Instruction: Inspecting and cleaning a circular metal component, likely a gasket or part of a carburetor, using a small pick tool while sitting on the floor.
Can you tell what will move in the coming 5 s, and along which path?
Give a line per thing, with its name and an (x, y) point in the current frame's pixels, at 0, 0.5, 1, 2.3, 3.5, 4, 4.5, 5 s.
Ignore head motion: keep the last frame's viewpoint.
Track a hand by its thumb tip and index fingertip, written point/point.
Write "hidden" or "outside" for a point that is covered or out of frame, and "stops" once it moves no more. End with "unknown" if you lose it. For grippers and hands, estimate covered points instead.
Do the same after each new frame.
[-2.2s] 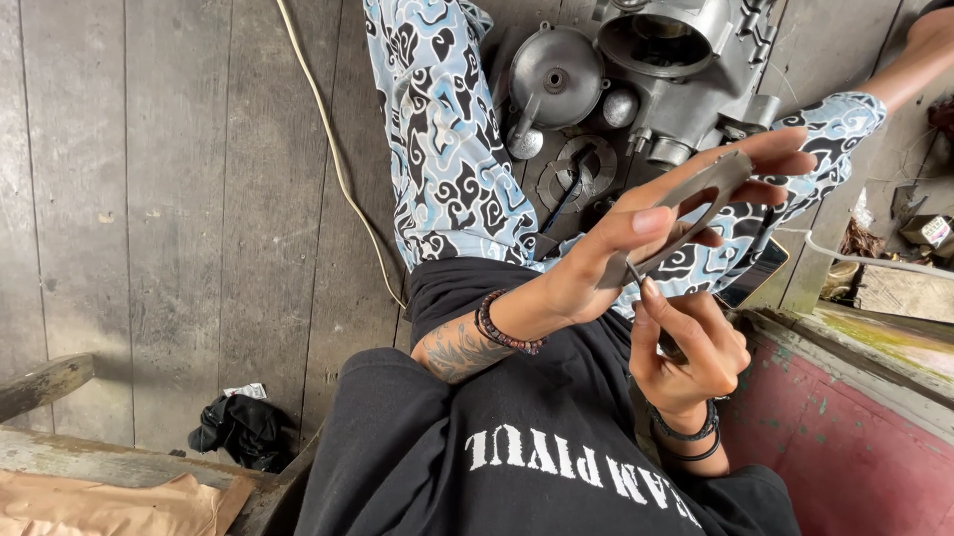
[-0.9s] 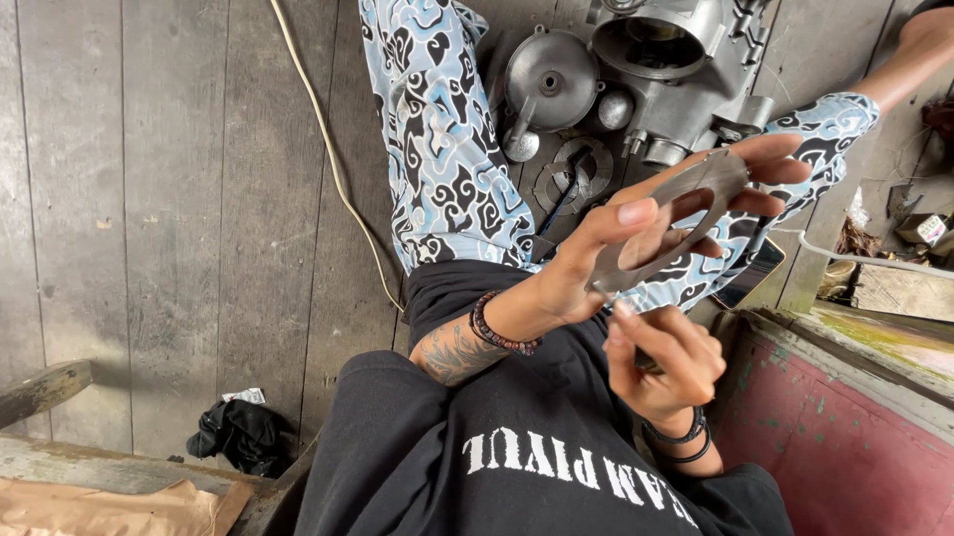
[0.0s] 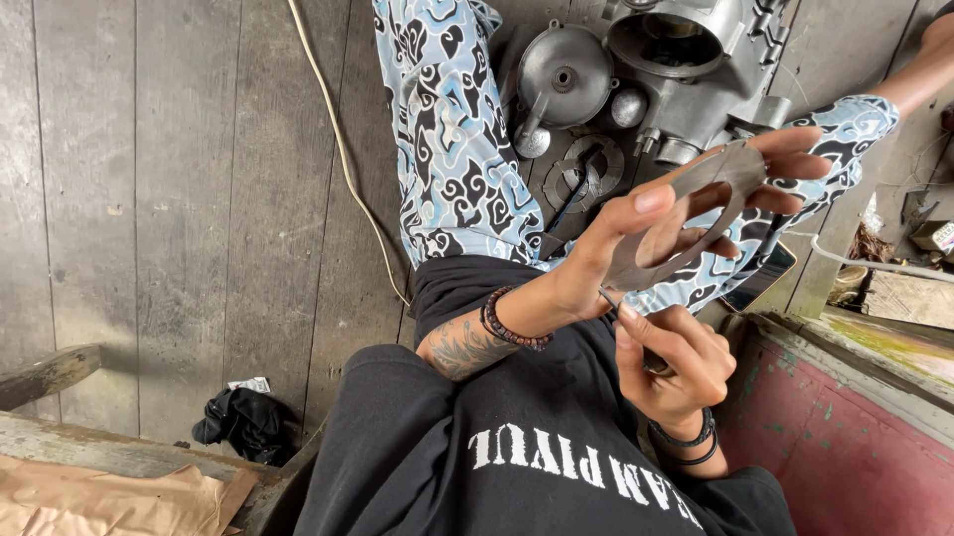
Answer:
flat metal ring plate: (686, 216) (689, 218) (685, 236) (693, 211) (690, 212) (691, 211) (692, 212) (685, 210)
small dark-handled pick tool: (635, 332) (637, 334) (690, 340) (648, 322) (639, 320) (657, 312) (647, 325) (633, 331)
left hand: (666, 197)/(804, 141) (669, 206)/(804, 144) (661, 205)/(806, 166) (702, 194)/(797, 149) (688, 198)/(790, 156) (691, 198)/(795, 147) (693, 200)/(792, 143) (682, 195)/(786, 143)
right hand: (628, 321)/(625, 312) (627, 323)/(626, 313) (654, 321)/(683, 298) (650, 302)/(642, 282) (637, 305)/(632, 291) (647, 303)/(641, 286) (645, 302)/(637, 287) (632, 313)/(624, 302)

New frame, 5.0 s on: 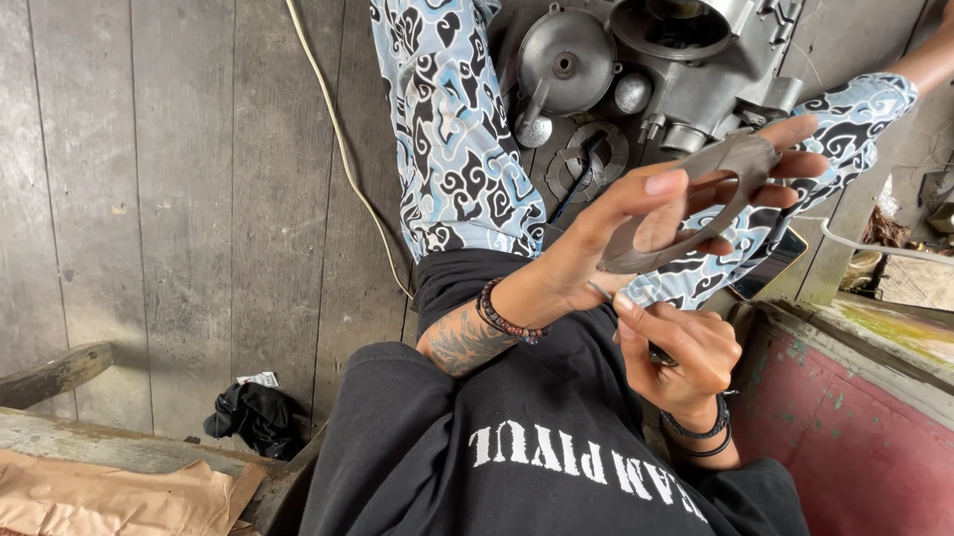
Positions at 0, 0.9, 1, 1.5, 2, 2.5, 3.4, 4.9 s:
flat metal ring plate: (689, 204) (674, 192) (669, 190) (646, 195) (699, 238) (784, 265) (762, 304) (683, 257)
small dark-handled pick tool: (637, 328) (722, 270) hidden hidden hidden hidden hidden hidden
thin metal rod pick: hidden hidden hidden hidden hidden (813, 339) (809, 350) (654, 360)
left hand: (684, 189)/(797, 131) (596, 103)/(774, 127) (580, 99)/(723, 143) (568, 135)/(738, 97) (685, 175)/(702, 151) (741, 269)/(760, 194) (679, 357)/(782, 248) (665, 270)/(753, 190)
right hand: (636, 309)/(627, 298) (747, 219)/(744, 199) (698, 180)/(716, 147) (616, 182)/(617, 175) (652, 185)/(628, 200) (778, 308)/(750, 293) (769, 335)/(734, 336) (627, 334)/(637, 323)

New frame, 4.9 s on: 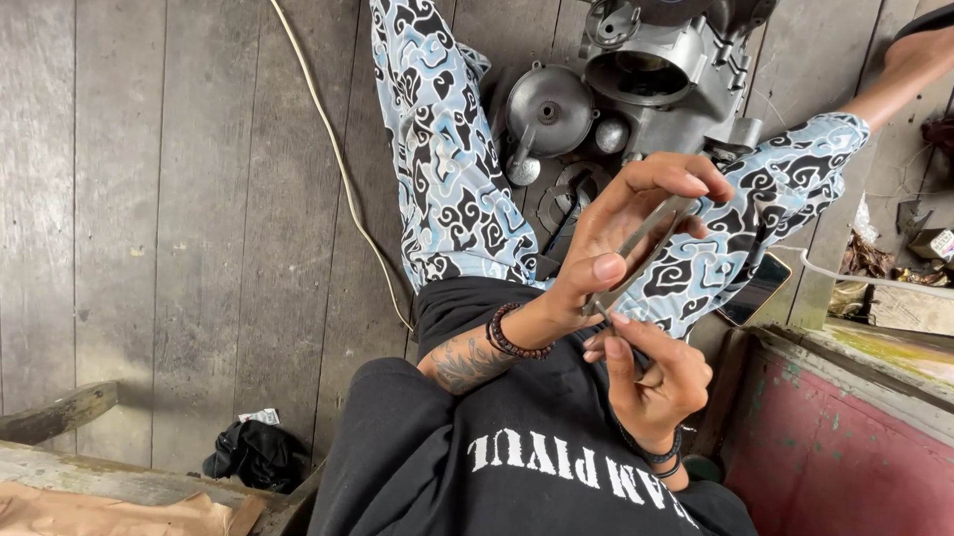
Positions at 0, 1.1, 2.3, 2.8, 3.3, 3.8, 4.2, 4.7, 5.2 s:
flat metal ring plate: (641, 253) (636, 248) (629, 251) (628, 244) (620, 242) stops
thin metal rod pick: (634, 357) (647, 374) (648, 375) (646, 374) (647, 370) (650, 359) (644, 360) (647, 354) (643, 362)
left hand: (625, 264)/(696, 194) (619, 278)/(690, 200) (612, 275)/(679, 194) (614, 282)/(677, 194) (608, 281)/(668, 192) (603, 277)/(665, 190) stops

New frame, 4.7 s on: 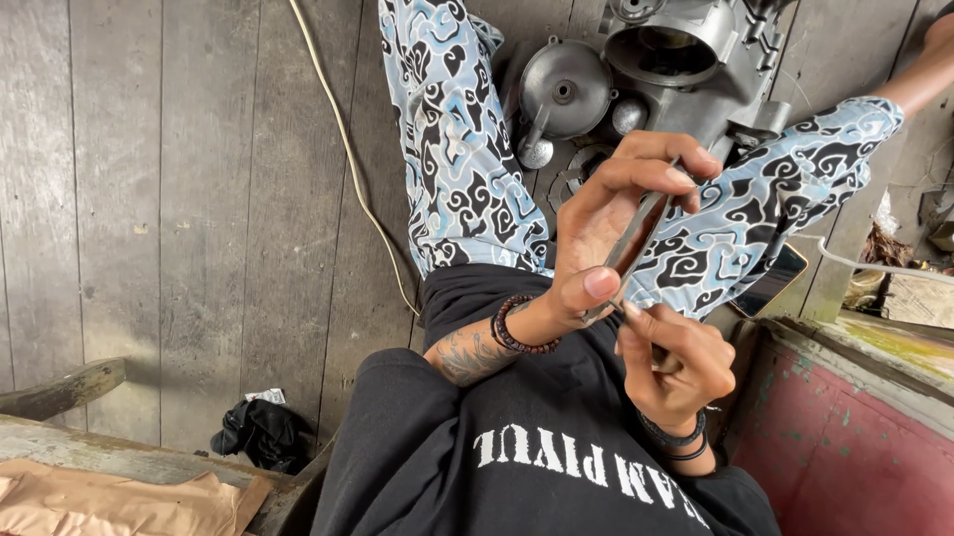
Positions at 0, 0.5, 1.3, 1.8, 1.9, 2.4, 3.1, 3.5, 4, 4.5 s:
thin metal rod pick: (657, 351) (654, 360) (650, 367) (650, 362) (655, 360) (646, 374) (646, 376) (659, 374) (663, 357) (659, 359)

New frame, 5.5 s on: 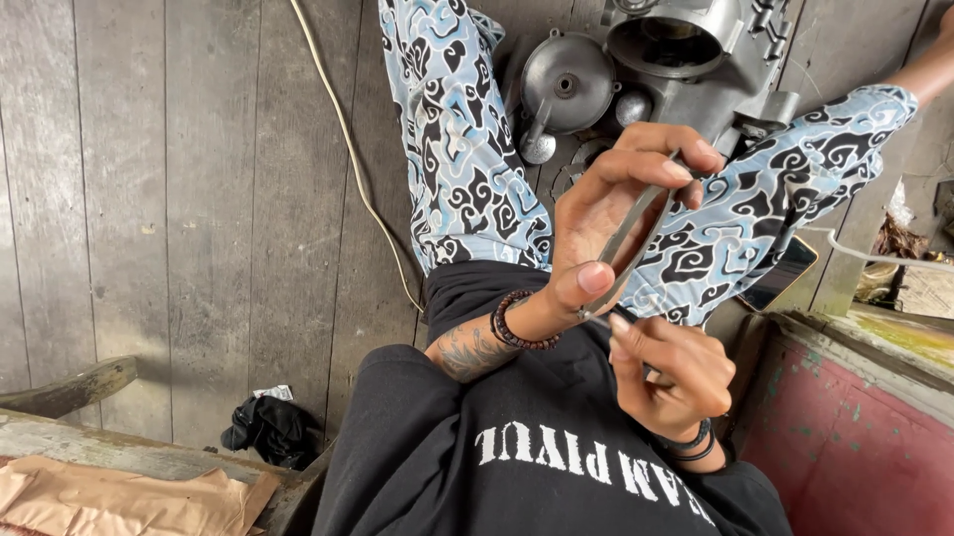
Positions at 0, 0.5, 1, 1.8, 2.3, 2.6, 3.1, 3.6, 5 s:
flat metal ring plate: (630, 235) (625, 235) (624, 230) (639, 241) (637, 207) (632, 204) (620, 214) (612, 214) (588, 155)
thin metal rod pick: (650, 369) (646, 369) (651, 363) (666, 361) (684, 353) (667, 348) (657, 340) (642, 349) hidden
left hand: (607, 269)/(679, 175) (606, 269)/(670, 177) (604, 269)/(667, 176) (613, 274)/(690, 183) (603, 150)/(699, 127) (610, 162)/(698, 125) (601, 198)/(675, 133) (591, 204)/(663, 135) (495, 124)/(604, 32)
right hand: (622, 323)/(616, 321) (616, 329)/(611, 328) (621, 326)/(613, 322) (630, 321)/(629, 319) (642, 314)/(639, 309) (638, 315)/(631, 299) (626, 309)/(625, 303) (617, 313)/(616, 310) (595, 195)/(627, 156)

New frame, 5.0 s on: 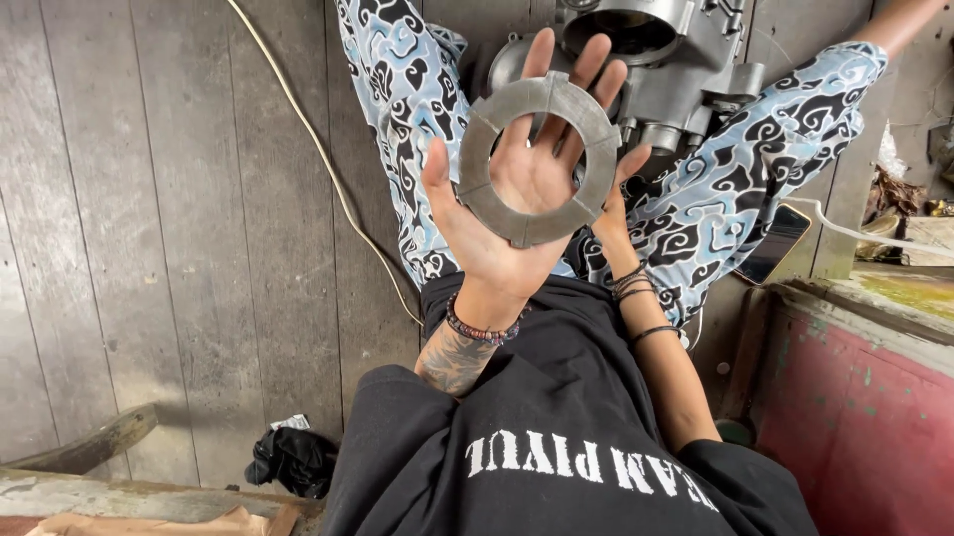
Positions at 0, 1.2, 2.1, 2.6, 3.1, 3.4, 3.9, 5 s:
flat metal ring plate: (537, 161) (544, 222) (533, 223) (536, 224) (542, 226) (544, 228) (544, 228) (580, 279)
thin metal rod pick: hidden (633, 344) (628, 353) (641, 346) (629, 349) (644, 347) (642, 349) (669, 300)
left hand: (435, 143)/(541, 40) (484, 260)/(547, 132) (475, 260)/(529, 143) (474, 261)/(535, 147) (481, 264)/(545, 152) (474, 263)/(547, 150) (472, 259)/(548, 148) (496, 303)/(609, 226)
right hand: (575, 192)/(602, 150) (607, 304)/(596, 285) (610, 308)/(596, 292) (622, 305)/(609, 284) (611, 304)/(599, 289) (623, 307)/(610, 286) (624, 301)/(613, 285) (661, 294)/(667, 281)

